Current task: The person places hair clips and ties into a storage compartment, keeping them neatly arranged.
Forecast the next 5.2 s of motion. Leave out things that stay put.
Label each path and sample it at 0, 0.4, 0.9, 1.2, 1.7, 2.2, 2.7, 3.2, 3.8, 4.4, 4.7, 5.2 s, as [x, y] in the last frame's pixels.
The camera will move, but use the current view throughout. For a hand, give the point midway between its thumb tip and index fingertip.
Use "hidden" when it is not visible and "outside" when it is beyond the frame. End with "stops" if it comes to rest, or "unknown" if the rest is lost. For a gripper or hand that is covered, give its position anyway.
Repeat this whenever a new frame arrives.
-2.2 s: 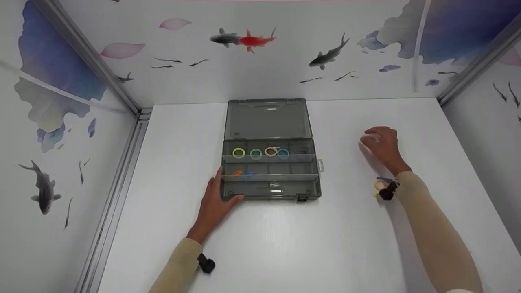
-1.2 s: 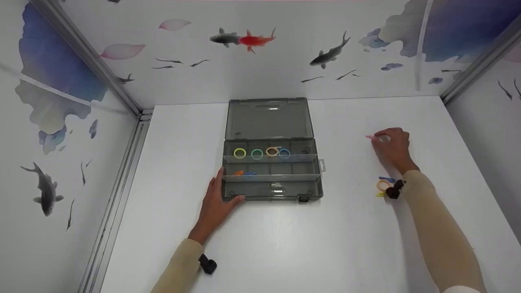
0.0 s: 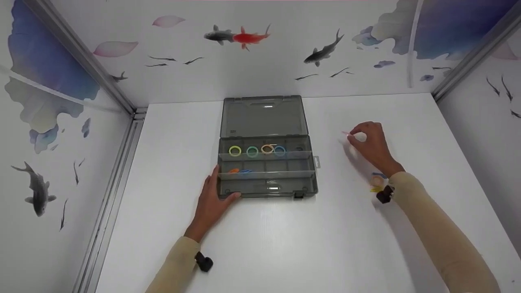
pink hair clip: [347, 133] [338, 137] [328, 144] [323, 148] [313, 155] [309, 159] [302, 162] [301, 163] [302, 166] stops
right hand: [352, 137] [343, 141] [332, 146] [326, 150] [318, 158] [315, 162] [308, 165] [307, 165] [309, 166] [330, 168] [341, 172] [354, 177]

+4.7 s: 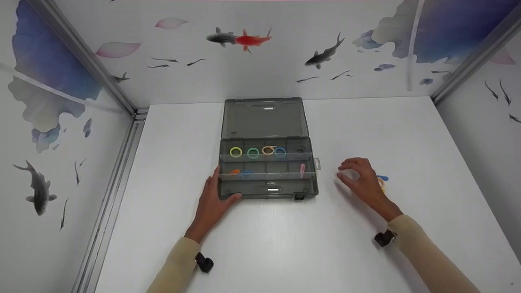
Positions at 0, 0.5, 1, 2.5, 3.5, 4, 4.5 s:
peach hair tie: [380, 184] hidden hidden [379, 184] [362, 173] [339, 164] [322, 152]
right hand: [341, 174] [355, 179] [368, 181] [381, 186] [365, 176] [342, 166] [325, 155]

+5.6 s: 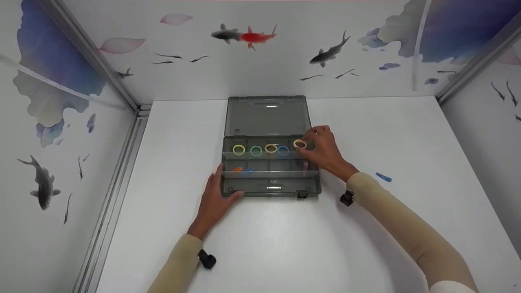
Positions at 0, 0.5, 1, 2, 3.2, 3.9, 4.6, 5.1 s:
right hand: [304, 147] [300, 145] [298, 144] [308, 144] [341, 167] [366, 172] [382, 178] [391, 182]

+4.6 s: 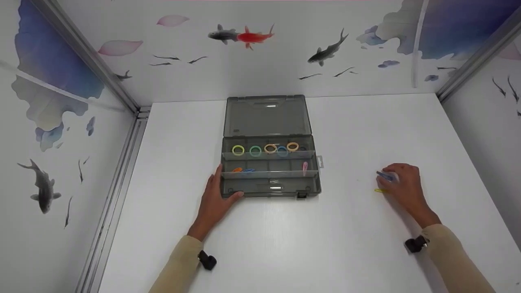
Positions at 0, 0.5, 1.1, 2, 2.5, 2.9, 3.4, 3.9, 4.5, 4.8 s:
blue hair clip: [384, 175] [384, 175] [384, 175] [385, 176] [374, 172] [360, 171] [342, 175] [329, 177] [315, 173] [311, 167]
right hand: [383, 176] [391, 180] [391, 180] [391, 181] [381, 177] [368, 176] [350, 178] [337, 180] [323, 175] [318, 170]

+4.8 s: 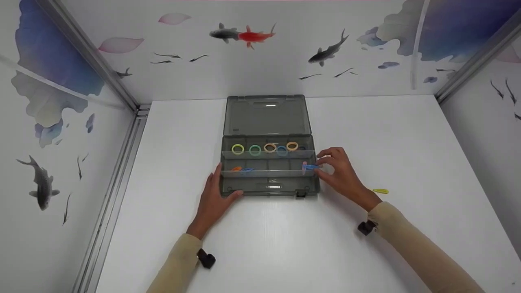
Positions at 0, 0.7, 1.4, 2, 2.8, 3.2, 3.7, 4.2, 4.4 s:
blue hair clip: [311, 167] [299, 160] [295, 158] [301, 164] stops
right hand: [318, 169] [307, 162] [304, 160] [304, 160] [326, 171] [339, 177] [354, 182] [368, 184] [375, 185]

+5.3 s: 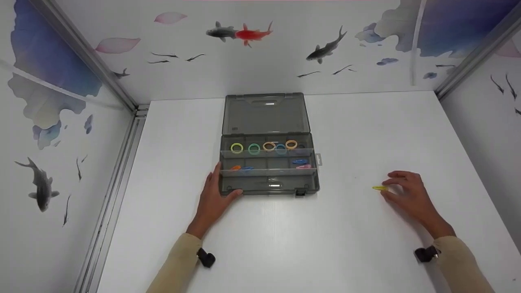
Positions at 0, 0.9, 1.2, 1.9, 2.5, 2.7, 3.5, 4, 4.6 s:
yellow hair clip: [380, 188] [380, 187] [374, 185] [349, 178] [326, 164] [318, 160] [297, 159] [290, 160] [285, 161]
right hand: [386, 190] [384, 189] [378, 187] [354, 180] [329, 166] [321, 162] [302, 162] [295, 162] [290, 163]

